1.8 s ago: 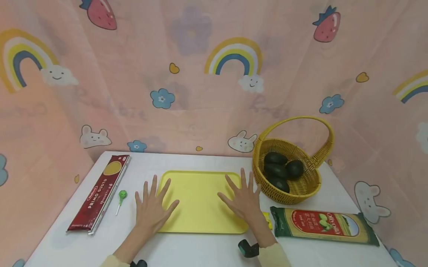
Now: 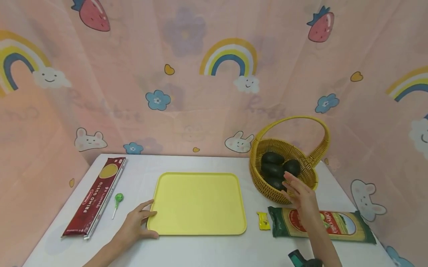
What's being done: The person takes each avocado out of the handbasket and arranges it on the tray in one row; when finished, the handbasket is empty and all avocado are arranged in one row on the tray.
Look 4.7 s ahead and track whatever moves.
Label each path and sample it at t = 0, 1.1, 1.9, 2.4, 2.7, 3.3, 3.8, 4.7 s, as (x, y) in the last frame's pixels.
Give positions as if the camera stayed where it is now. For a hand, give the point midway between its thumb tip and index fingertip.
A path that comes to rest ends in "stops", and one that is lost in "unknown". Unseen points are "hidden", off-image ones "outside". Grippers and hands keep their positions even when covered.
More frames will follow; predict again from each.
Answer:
dark green avocado: (292, 168) (290, 168) (289, 167) (291, 164) (293, 164) (293, 163) (289, 165) (254, 182)
right hand: (293, 172) (296, 166) (297, 164) (297, 161) (298, 160) (299, 160) (298, 162) (263, 180)

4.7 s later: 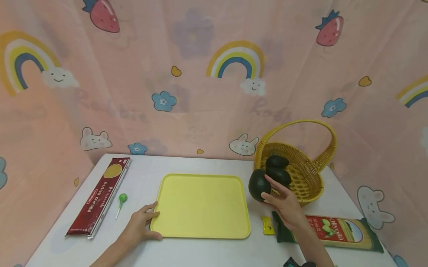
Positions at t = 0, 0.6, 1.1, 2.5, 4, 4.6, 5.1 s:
dark green avocado: (259, 185) (223, 190) (199, 185) (171, 179) stops
right hand: (269, 184) (233, 188) (209, 183) (179, 177) (179, 176) (196, 178) (238, 182)

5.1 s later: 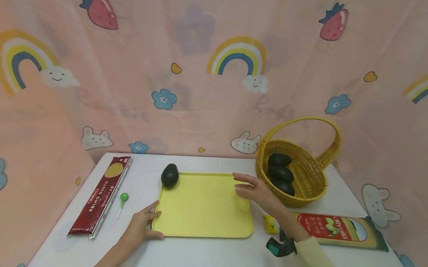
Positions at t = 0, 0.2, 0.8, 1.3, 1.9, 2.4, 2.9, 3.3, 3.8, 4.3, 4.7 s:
right hand: (240, 181) (266, 182) (302, 168) (299, 168) (297, 168) (298, 170) (293, 183) (288, 185) stops

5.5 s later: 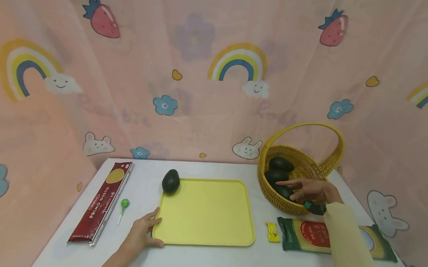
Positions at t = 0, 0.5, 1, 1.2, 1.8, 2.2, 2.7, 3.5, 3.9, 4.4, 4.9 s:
dark green avocado: (285, 193) (289, 193) (292, 192) (292, 190) (295, 180) (299, 179) (300, 180) (284, 183) (268, 186) (243, 188) (232, 191)
right hand: (287, 190) (294, 190) (298, 187) (298, 185) (303, 176) (307, 177) (310, 179) (295, 183) (277, 186) (252, 189) (241, 191)

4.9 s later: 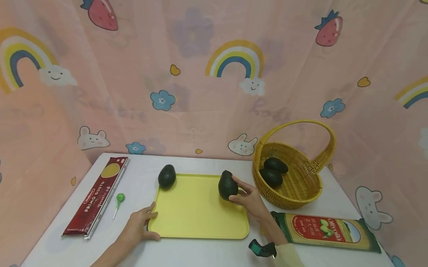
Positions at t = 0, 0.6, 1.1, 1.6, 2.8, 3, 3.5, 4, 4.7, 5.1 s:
dark green avocado: (227, 186) (219, 187) (211, 184) (205, 180) (189, 177) (186, 177) stops
right hand: (236, 186) (228, 184) (219, 182) (212, 178) (195, 175) (193, 176) (193, 174) (196, 174) (206, 174) (215, 173)

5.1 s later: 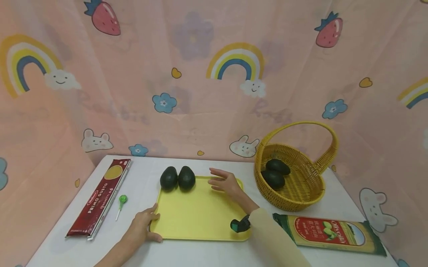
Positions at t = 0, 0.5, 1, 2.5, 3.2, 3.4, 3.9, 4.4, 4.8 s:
right hand: (216, 174) (229, 177) (260, 177) (281, 174) (278, 177) (279, 176) (283, 175) stops

